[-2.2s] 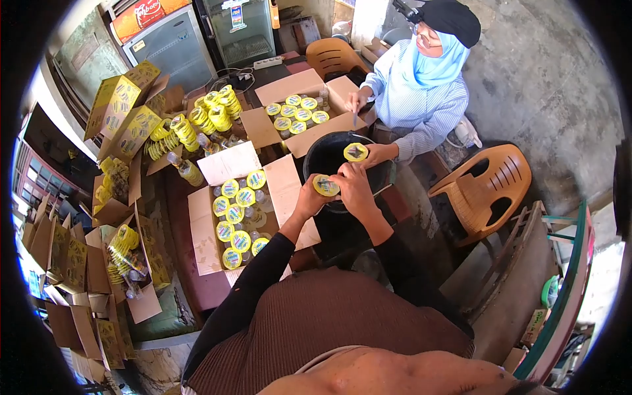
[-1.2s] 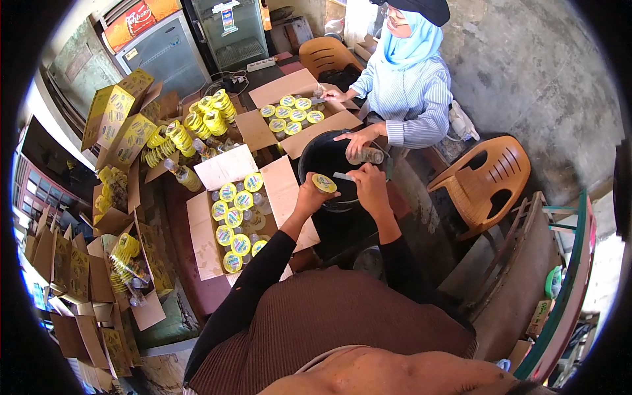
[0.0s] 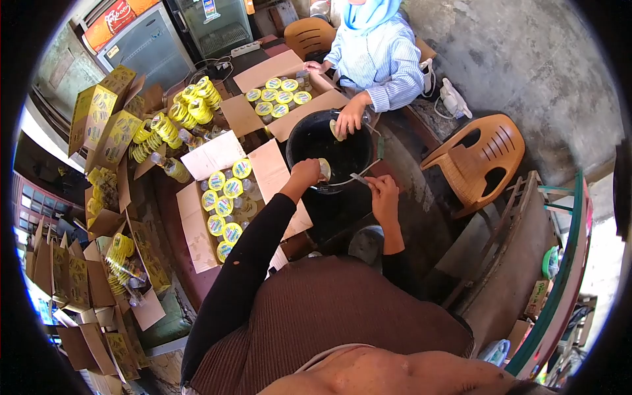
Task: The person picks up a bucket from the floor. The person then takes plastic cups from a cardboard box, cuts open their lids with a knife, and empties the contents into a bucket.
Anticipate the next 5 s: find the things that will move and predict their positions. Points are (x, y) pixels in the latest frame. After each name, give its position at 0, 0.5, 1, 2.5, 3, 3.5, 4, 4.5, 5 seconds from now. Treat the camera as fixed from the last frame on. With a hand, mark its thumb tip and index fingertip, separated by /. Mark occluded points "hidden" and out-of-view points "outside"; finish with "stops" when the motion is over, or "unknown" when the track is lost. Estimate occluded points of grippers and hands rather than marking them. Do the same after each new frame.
small knife: (360, 179) (362, 180) (363, 180) (325, 165) (339, 159) (355, 173) (362, 179) (361, 198) (383, 242)
plastic cup with yellow lid: (322, 171) (323, 170) (325, 172) (319, 166) (310, 160) (310, 163) (314, 169) (310, 169) (316, 173)
left hand: (325, 179)/(314, 166) (324, 176)/(314, 162) (317, 171)/(316, 166) (317, 175)/(314, 151) (312, 168)/(306, 149) (309, 174)/(304, 149) (310, 176)/(310, 162) (306, 175)/(304, 168) (306, 179)/(310, 166)
right hand: (370, 182)/(368, 176) (373, 183)/(369, 178) (373, 182)/(369, 177) (337, 170)/(331, 163) (356, 163)/(349, 157) (368, 178)/(364, 171) (373, 186)/(370, 179) (373, 206)/(369, 200) (390, 251)/(389, 243)

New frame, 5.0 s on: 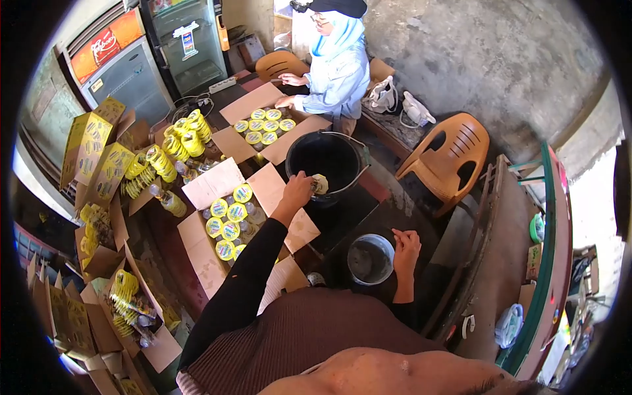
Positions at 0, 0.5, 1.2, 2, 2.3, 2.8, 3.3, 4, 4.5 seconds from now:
small knife: (388, 229) (391, 243) (383, 234) (380, 227) (377, 220) (368, 211) stops
plastic cup with yellow lid: (317, 185) (316, 183) (313, 182) (314, 181) (309, 172) (311, 177) (313, 179) (310, 176) (310, 170)
left hand: (309, 191)/(311, 179) (312, 188)/(314, 180) (302, 193)/(307, 179) (300, 189)/(307, 177) (300, 181)/(303, 171) (304, 189)/(305, 174) (305, 188)/(306, 175) (298, 187)/(309, 179) (297, 186)/(309, 177)
right hand: (396, 235)/(394, 229) (399, 249)/(397, 242) (393, 241)/(390, 235) (390, 234)/(387, 226) (388, 225)/(385, 217) (378, 217)/(375, 210) (377, 215)/(374, 208) stops

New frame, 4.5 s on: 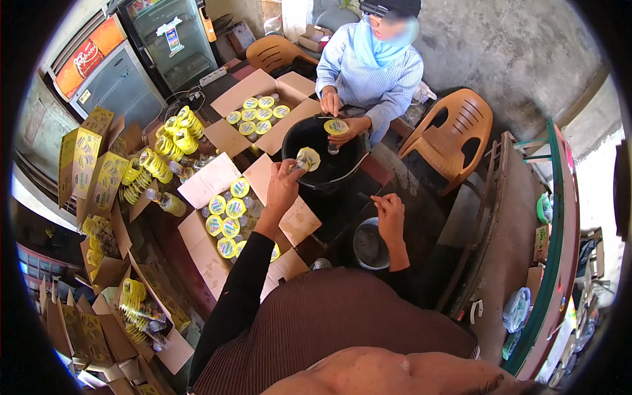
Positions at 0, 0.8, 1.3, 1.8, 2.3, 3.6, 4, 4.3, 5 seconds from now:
small knife: (366, 197) (361, 194) (344, 192) (320, 195) (309, 201) (313, 238) (319, 239) (315, 240) (318, 234)
plastic cup with yellow lid: (305, 161) (301, 156) (302, 165) (226, 144) hidden hidden hidden hidden hidden
plastic cup with yellow lid: (275, 253) (275, 253) (275, 253) (275, 253) (275, 253) (275, 253) (275, 253) (274, 242) (267, 231)
left hand: (293, 179)/(304, 169) (293, 177)/(302, 166) (292, 183)/(300, 170) (223, 160)/(216, 150) (245, 221)/(238, 213) (286, 241)/(270, 221) (283, 241)/(271, 219) (283, 241)/(270, 225) (287, 228)/(267, 213)
right hand: (377, 201)/(374, 194) (371, 197)/(368, 190) (354, 195)/(350, 189) (332, 195)/(326, 190) (320, 200)/(314, 195) (327, 242)/(321, 236) (333, 243)/(328, 238) (330, 243)/(324, 238) (332, 236)/(326, 231)

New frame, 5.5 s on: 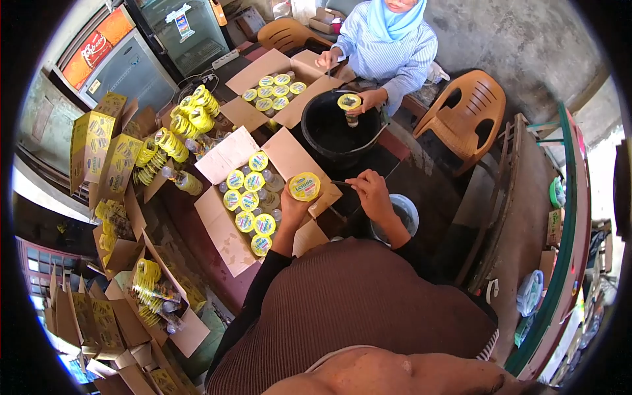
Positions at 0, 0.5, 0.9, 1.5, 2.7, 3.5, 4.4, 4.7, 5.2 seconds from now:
small knife: (341, 183) (338, 166) (343, 145) (335, 141) (345, 116) (351, 117) (347, 126) (356, 125) (366, 183)
plastic cup with yellow lid: (304, 188) (308, 173) (314, 155) (330, 141) (346, 116) (346, 122) (347, 124) (349, 124) (350, 119)
left hand: (320, 192)/(305, 177) (326, 180)/(308, 167) (331, 166)/(312, 152) (341, 157)/(320, 142) (349, 129)/(329, 115) (347, 140)/(332, 124) stops
right hand: (355, 185)/(349, 179) (352, 167)/(346, 161) (358, 151)/(352, 142) (346, 147)/(339, 140) (350, 119)/(343, 115) (364, 118)/(357, 115) (352, 129)/(346, 128) (365, 125)/(361, 123) (372, 179)/(370, 177)

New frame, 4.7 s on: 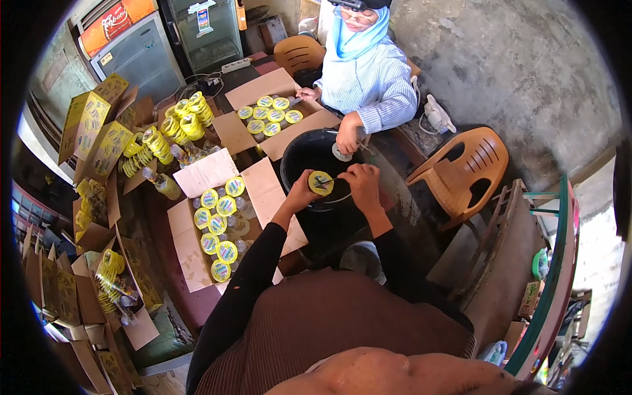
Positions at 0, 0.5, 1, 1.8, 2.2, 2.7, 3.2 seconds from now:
small knife: (334, 179) (337, 233) (322, 240) stops
plastic cup with yellow lid: (320, 184) (318, 178) (305, 167) (314, 175) (313, 174) (314, 171) (314, 167)
left hand: (327, 192)/(318, 173) (325, 188)/(317, 168) (315, 174)/(304, 153) (321, 182)/(310, 159) (317, 183)/(310, 161) (314, 177)/(314, 160) (310, 170)/(313, 159)
right hand: (346, 178)/(341, 176) (345, 230)/(343, 227) (333, 214)/(336, 213) (320, 167)/(313, 165) stops

